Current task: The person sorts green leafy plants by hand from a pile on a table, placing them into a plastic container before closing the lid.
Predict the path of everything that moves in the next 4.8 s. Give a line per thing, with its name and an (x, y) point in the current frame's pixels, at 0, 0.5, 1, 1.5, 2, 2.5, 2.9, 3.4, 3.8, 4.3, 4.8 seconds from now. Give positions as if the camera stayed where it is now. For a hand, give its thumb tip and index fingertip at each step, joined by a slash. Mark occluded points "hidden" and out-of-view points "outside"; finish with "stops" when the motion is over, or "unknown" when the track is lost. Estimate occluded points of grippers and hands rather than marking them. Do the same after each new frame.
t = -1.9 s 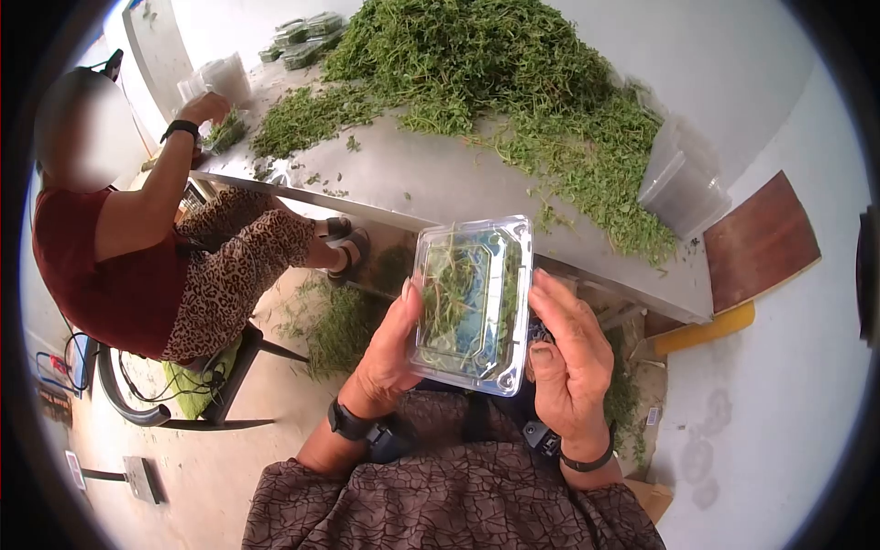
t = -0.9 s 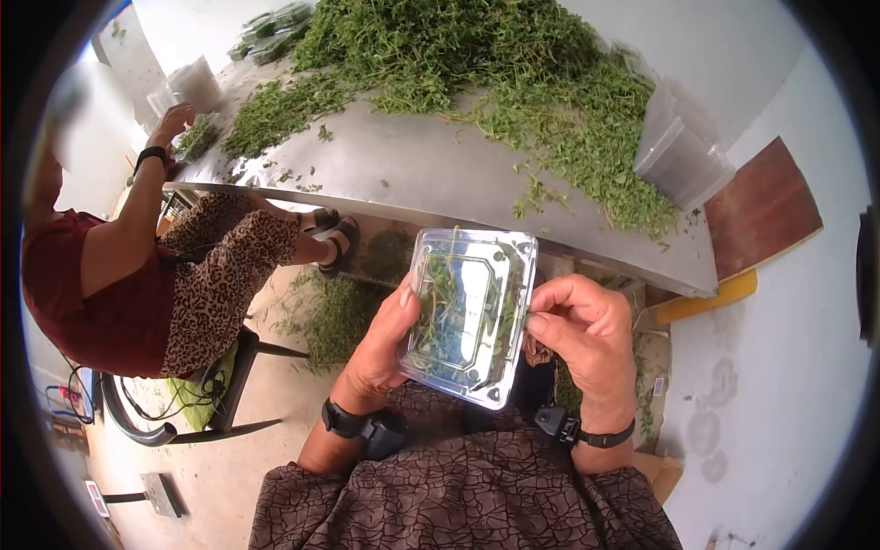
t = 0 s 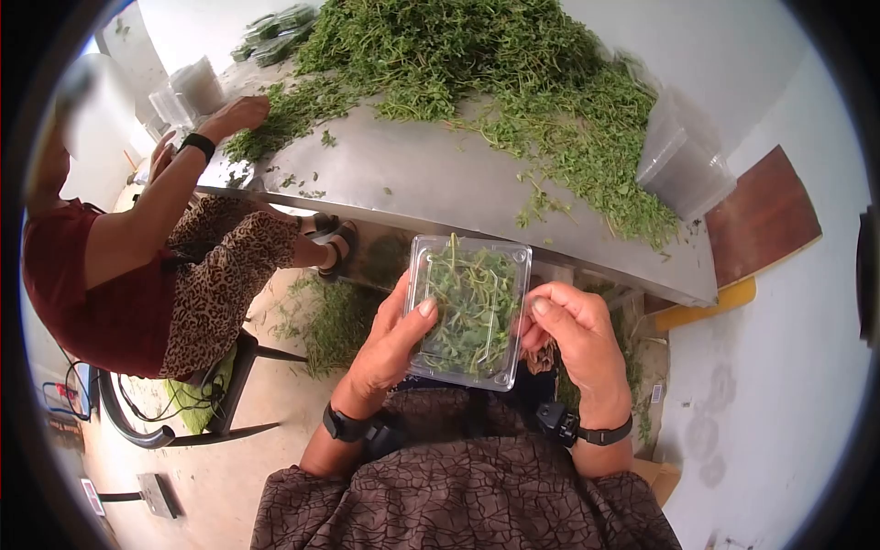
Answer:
closed clear clamshell box of greens: (467, 312) (474, 312) (415, 239) (360, 149) (355, 140) (335, 125) stops
left hand: (433, 302)/(435, 259) (434, 313)/(431, 254) (379, 230)/(372, 191) (332, 157)/(309, 141) (408, 174)/(382, 128) (344, 153)/(343, 120) (340, 151)/(344, 119) (407, 168)/(405, 147) (406, 168)/(402, 160) stops
right hand: (526, 305)/(528, 318) (532, 308)/(530, 320) (538, 291)/(529, 306) (547, 315)/(543, 327) (538, 335)/(536, 344) (542, 337)/(541, 345) (538, 341)/(537, 349) (713, 176)/(722, 158) (688, 140)/(688, 141) stops

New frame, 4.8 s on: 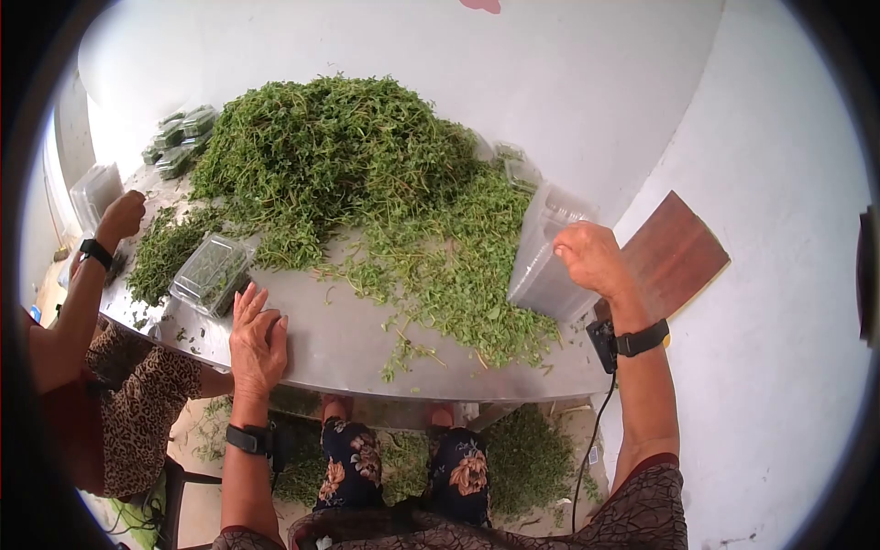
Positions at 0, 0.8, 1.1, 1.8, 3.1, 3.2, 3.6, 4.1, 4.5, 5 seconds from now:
left hand: (278, 323)/(275, 316) (275, 325)/(275, 316) (275, 324)/(274, 315) (274, 318)/(274, 307) (563, 240)/(551, 225) (559, 242)/(549, 225) (554, 244)/(546, 227) (556, 244)/(541, 222) (555, 249)/(555, 234) (553, 248)/(554, 231)
right hand: (559, 247)/(561, 251) (573, 253)/(570, 250) (571, 249)/(570, 248) (567, 232)/(572, 234) (573, 238)/(574, 238) (574, 238)/(573, 237) (574, 238)/(571, 239) (568, 237)/(570, 238) (578, 213)/(578, 215) (571, 228)/(579, 228)

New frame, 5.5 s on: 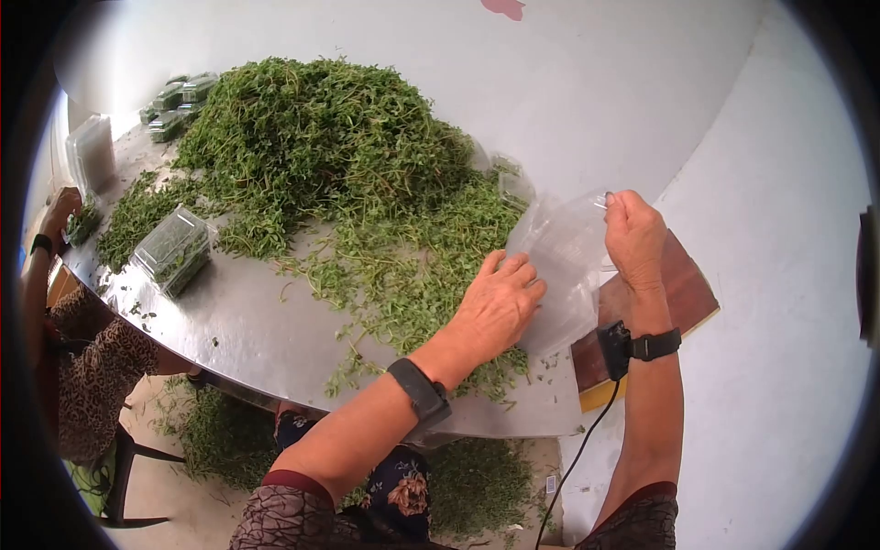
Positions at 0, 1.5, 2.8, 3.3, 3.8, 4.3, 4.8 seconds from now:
open clear plastic clamshell box: (567, 245) (301, 358) (277, 295) (289, 282) (303, 273) (265, 298) (266, 305)
left hand: (531, 306)/(536, 290) (182, 294)/(169, 258) (188, 318)/(167, 275) (251, 363)/(247, 324) (271, 344)/(270, 311) (254, 364)/(248, 337) (335, 464)/(346, 455)
right hand: (608, 198)/(614, 212) (264, 433)/(260, 422) (317, 375)/(298, 345) (309, 341)/(304, 336) (335, 306)/(333, 306) (292, 339)/(289, 318) (371, 192)/(386, 162)

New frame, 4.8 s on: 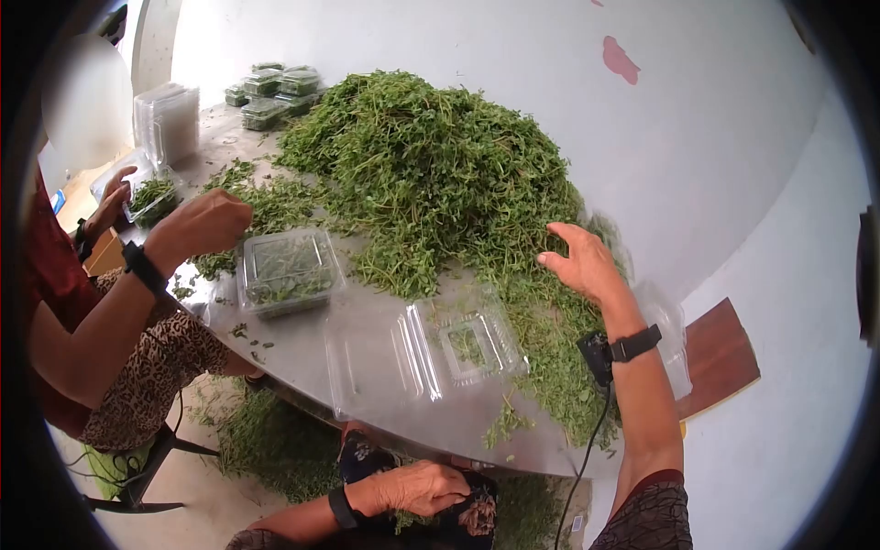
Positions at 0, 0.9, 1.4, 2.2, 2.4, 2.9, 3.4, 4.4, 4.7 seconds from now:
open clear plastic clamshell box: (419, 352) (419, 352) (419, 352) (434, 333) stops
large clump of leafy greens: (533, 247) (534, 255) (565, 305) (573, 343) (564, 335) (585, 334) (560, 325) (581, 321) (581, 321)
handful of leafy green sprigs: hidden hidden hidden hidden hidden hidden hidden (584, 395) (567, 405)
left hand: (456, 501)/(467, 493) (445, 471)/(450, 464) (440, 479)/(444, 472) (434, 384)/(455, 360) (431, 383)/(456, 363) (428, 388)/(456, 362) (427, 394)/(460, 367) (430, 394)/(461, 375) (430, 399)/(466, 372)
right hand: (540, 258)/(550, 228) (551, 252)/(550, 243) (604, 305)/(599, 294) (580, 363)/(579, 348) (551, 374)/(549, 356) (594, 351)/(597, 346) (569, 326)/(578, 322) (612, 360)/(604, 353) (592, 381)/(586, 378)

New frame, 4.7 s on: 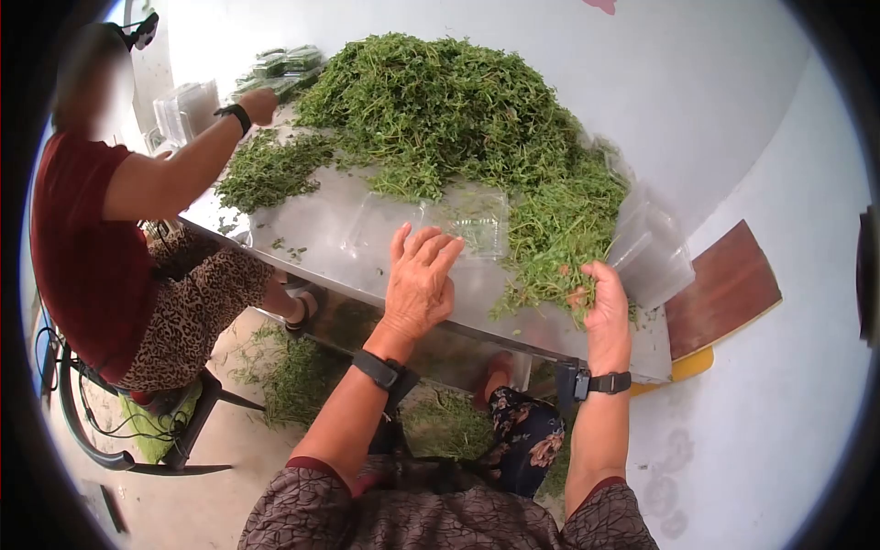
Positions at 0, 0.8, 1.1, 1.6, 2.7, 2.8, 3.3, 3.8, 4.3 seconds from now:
handful of leafy green sprigs: (564, 279) (553, 292) (558, 280) (495, 239) (481, 238) stops
bare pale green stem: hidden hidden hidden hidden (494, 233) (494, 233) (490, 228) (508, 240) (500, 346)
left hand: (436, 275)/(462, 243) (438, 277)/(472, 259) (438, 278)/(472, 257) (444, 282)/(471, 257) (443, 279)/(470, 258) (442, 278)/(469, 257) (452, 277)/(470, 245) (468, 285)/(476, 259) (461, 278)/(472, 250)
right hand: (586, 258)/(582, 258) (569, 288)/(567, 288) (577, 269)/(567, 271) (531, 222)/(521, 226) (511, 231)/(506, 221) (509, 242)/(508, 235) (510, 251)/(515, 251) (527, 261)/(523, 258) (536, 324)/(526, 324)

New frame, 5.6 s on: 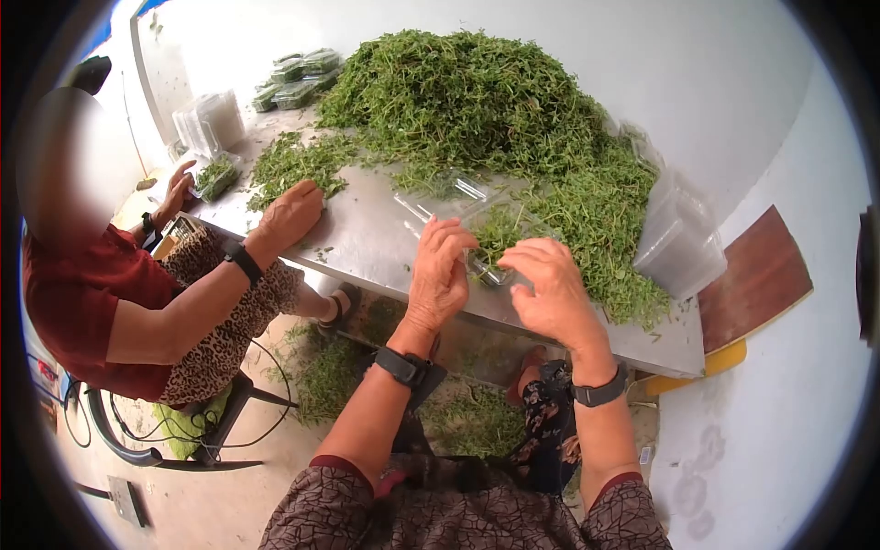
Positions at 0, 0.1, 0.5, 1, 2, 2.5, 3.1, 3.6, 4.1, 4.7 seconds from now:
left hand: (454, 259)/(474, 243) (453, 259)/(471, 237) (456, 256)/(469, 235) (485, 281)/(481, 252) (502, 280)/(493, 259) (491, 291)/(466, 267) (455, 284)/(466, 268) (500, 273)/(481, 278) (504, 277)/(493, 265) (475, 268)/(467, 236)
right hand: (516, 288)/(503, 268) (527, 275)/(509, 252) (475, 278)/(479, 270) (524, 286)/(520, 263) (540, 286)/(540, 266) (542, 286)/(535, 270) (542, 285)/(535, 270) (543, 286)/(534, 272) (544, 286)/(532, 272) (537, 284)/(534, 268)

